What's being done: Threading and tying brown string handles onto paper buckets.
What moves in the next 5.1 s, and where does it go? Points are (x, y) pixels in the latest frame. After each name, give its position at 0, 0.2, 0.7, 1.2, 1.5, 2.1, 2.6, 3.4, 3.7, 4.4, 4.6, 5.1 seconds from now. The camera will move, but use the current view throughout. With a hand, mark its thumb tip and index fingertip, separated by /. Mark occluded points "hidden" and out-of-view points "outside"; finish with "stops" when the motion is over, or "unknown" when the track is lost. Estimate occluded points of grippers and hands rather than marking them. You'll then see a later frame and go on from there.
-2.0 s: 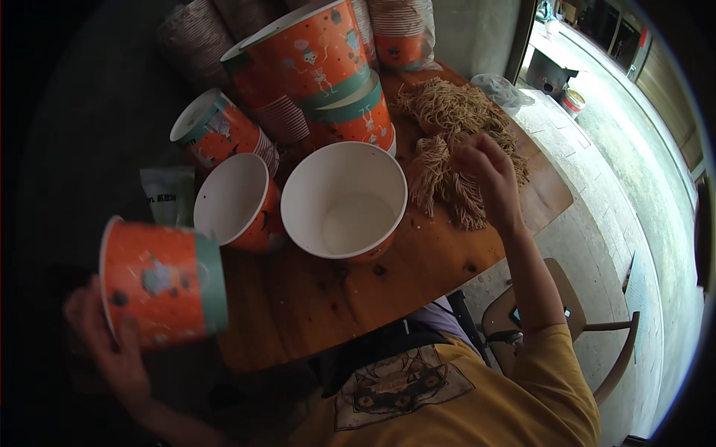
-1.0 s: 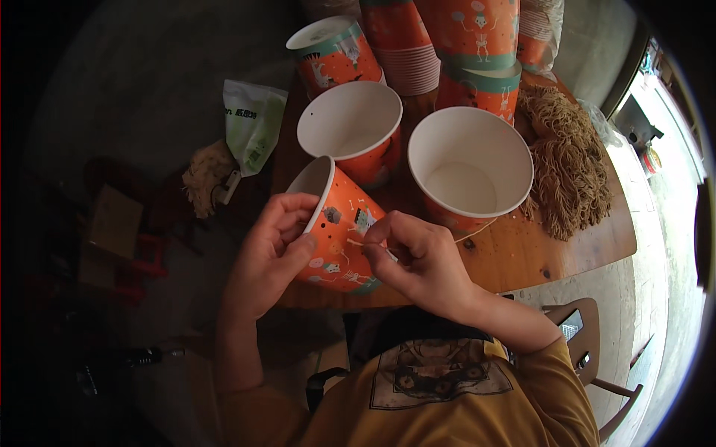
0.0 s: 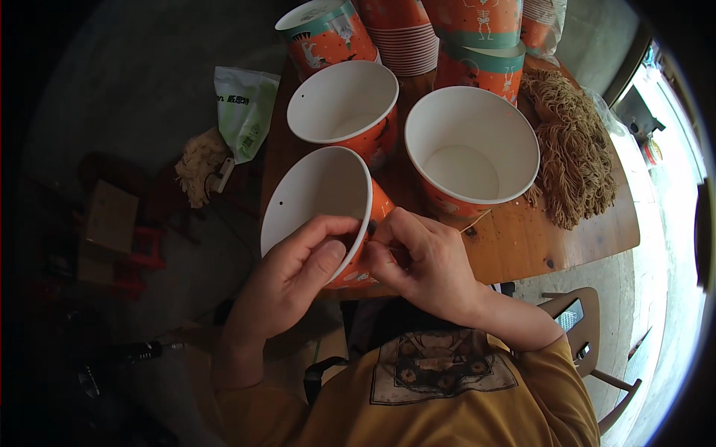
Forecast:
orange paper bucket: (327, 210) (330, 216) (342, 221) (344, 221) (347, 220) (350, 217) (356, 223) (368, 228) (373, 224) (367, 227) stops
brown string: (467, 228) (473, 230) (419, 241) (402, 233) (404, 215) (420, 207) (437, 228) (489, 218) (493, 215) (491, 215) stops
left hand: (347, 254)/(360, 225) (367, 248)/(379, 242) (367, 217)/(369, 216) (407, 228)/(411, 228) (411, 230)/(418, 233) (404, 214)/(416, 221) (415, 258)/(422, 242) (422, 261)/(425, 239) (424, 255)/(449, 233) (416, 255)/(428, 229) (423, 253)/(424, 235) (421, 259)/(422, 246)
right hand: (376, 251)/(393, 247) (386, 257)/(402, 249) (440, 266)/(445, 251) (398, 205)/(402, 198) (414, 184)/(414, 170) (425, 234)/(443, 232) (429, 268)/(438, 254) (444, 267)/(452, 248) (438, 261)/(449, 244) (439, 255)/(445, 246) (440, 255)/(445, 247) (435, 264)/(445, 256)

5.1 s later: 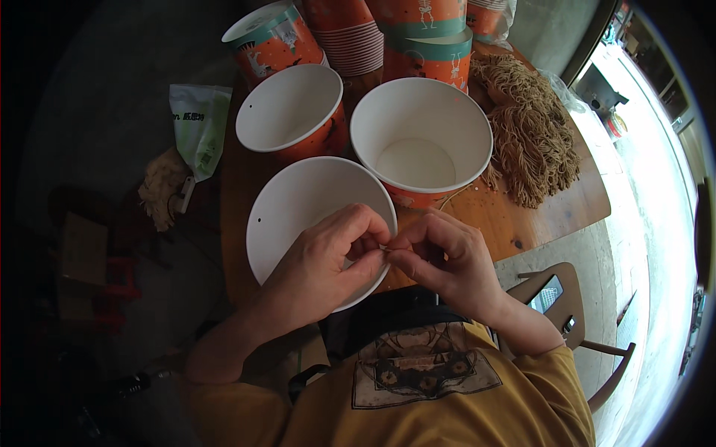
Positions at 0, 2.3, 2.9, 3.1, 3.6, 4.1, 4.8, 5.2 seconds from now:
orange paper bucket: (320, 230) (332, 234) stops
left hand: (380, 256)/(379, 243) (397, 261)/(395, 254) (394, 262)/(390, 246) (395, 260)/(396, 240) (395, 248)/(396, 228) (398, 242)/(392, 223) (396, 250)/(390, 232) (396, 246)/(387, 229)
right hand: (395, 259)/(405, 250) (418, 269)/(426, 257) (412, 270)/(421, 260) (415, 265)/(422, 254) (417, 257)/(424, 244) (413, 260)/(416, 250) (413, 260)/(417, 247) (416, 265)/(419, 251)

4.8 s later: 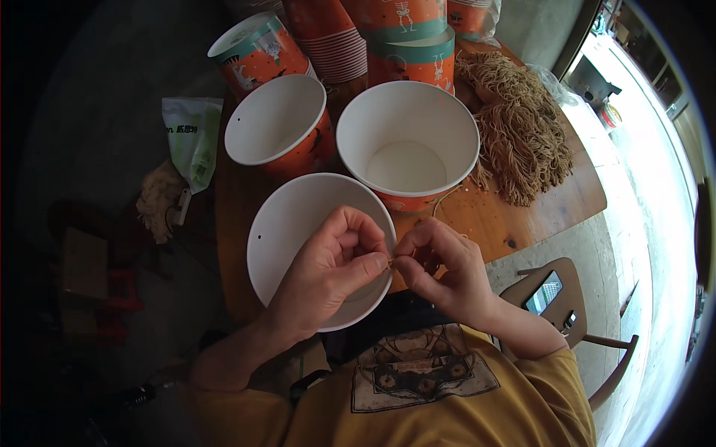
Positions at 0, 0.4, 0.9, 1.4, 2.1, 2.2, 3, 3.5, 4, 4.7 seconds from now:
orange paper bucket: (321, 248) (321, 249) (320, 251) (321, 248) (320, 250) (320, 249) (320, 250) (320, 250) (320, 249) (330, 224)
brown string: (435, 211) (434, 215) (437, 211) (435, 213) (435, 215) (435, 215) (436, 215) (437, 217) (435, 220) (406, 289)
left hand: (382, 257)/(376, 240) (382, 253)/(373, 236) (381, 254)/(376, 241) (388, 273)/(388, 250) (370, 269)/(373, 257) (371, 269)/(372, 259) (376, 264)/(381, 260) (377, 263)/(381, 258) (381, 263)/(382, 257) (374, 305)/(364, 285)
right hand: (401, 265)/(404, 252) (404, 270)/(406, 257) (397, 258)/(394, 259) (412, 247)/(401, 251) (404, 266)/(404, 263) (404, 269)/(405, 262) (402, 273)/(405, 260) (393, 276)/(405, 256) (408, 276)/(418, 264) (419, 292)/(424, 285)

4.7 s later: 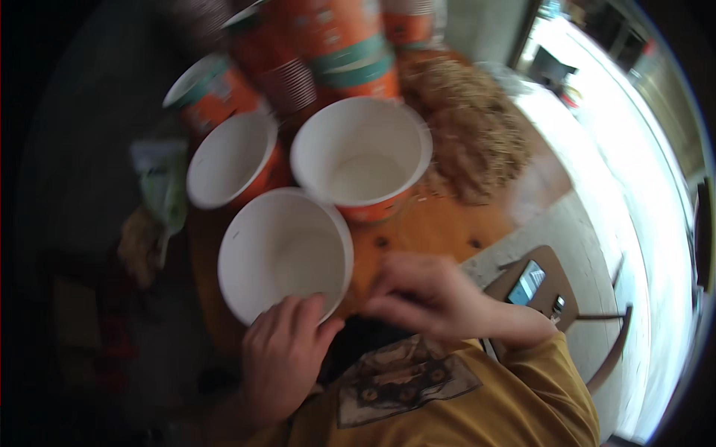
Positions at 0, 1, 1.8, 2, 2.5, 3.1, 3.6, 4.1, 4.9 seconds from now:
orange paper bucket: (285, 257) (267, 251) (252, 282) (251, 281) (251, 274) (251, 274) (255, 277) (257, 279) (265, 277)
brown string: (360, 307) (332, 272) (308, 237) (288, 249) (289, 249) (281, 243) (291, 242) (292, 243) (296, 247)
left hand: (340, 326)/(325, 308) (242, 317)/(250, 312) (190, 298)/(191, 280) (274, 315)/(264, 293) (287, 312)/(277, 277) (284, 313)/(275, 269) (292, 299)/(292, 269) (284, 278)/(284, 280) (314, 273)/(322, 268)
right hand: (373, 308)/(378, 301) (432, 222)/(422, 228) (422, 233)/(417, 231) (359, 273)/(359, 267) (324, 288)/(334, 282) (310, 284)/(316, 278) (310, 285)/(318, 277) (348, 277)/(339, 262) (285, 259)/(274, 249)

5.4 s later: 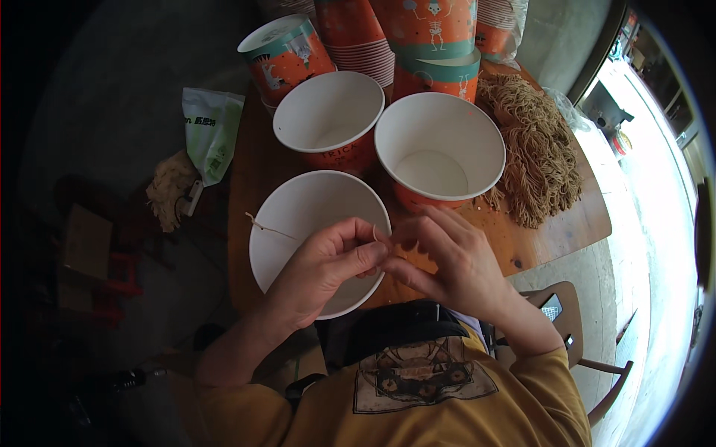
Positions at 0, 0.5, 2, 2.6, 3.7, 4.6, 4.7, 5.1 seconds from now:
brown string: (285, 235) (290, 236) (302, 240) (302, 241) (331, 226) (342, 225) (343, 225) (332, 223)
left hand: (380, 243)/(386, 245) (378, 243)/(389, 237) (399, 263)/(384, 254) (396, 261)/(382, 253) (381, 263)/(388, 250) (388, 267)/(389, 255) stops
right hand: (394, 257)/(406, 243) (375, 274)/(395, 265) (414, 259)/(417, 250) (416, 273)/(424, 267) (407, 268)/(415, 259) stops

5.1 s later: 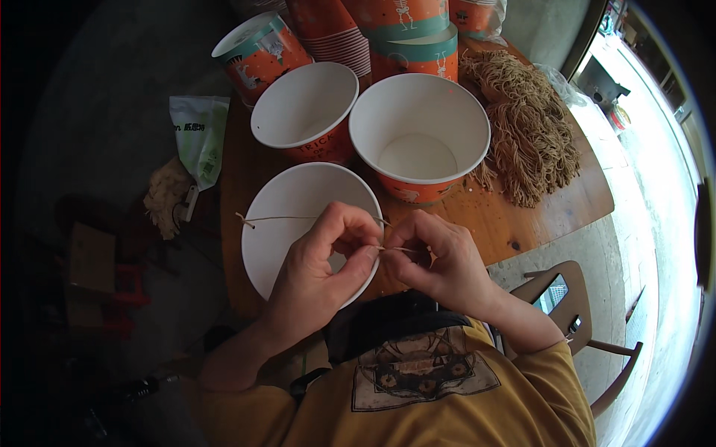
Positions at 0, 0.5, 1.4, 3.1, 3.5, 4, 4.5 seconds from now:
left hand: (372, 252)/(370, 236) (374, 254)/(380, 223) (373, 250)/(377, 226) (380, 249)/(377, 223) (369, 249)/(371, 231) (367, 245)/(366, 230) (368, 245)/(363, 232)
right hand: (390, 259)/(399, 249) (388, 258)/(398, 250) (387, 257)/(397, 247) (390, 242)/(389, 236) (400, 234)/(395, 230) (398, 254)/(401, 243) (396, 252)/(396, 236)

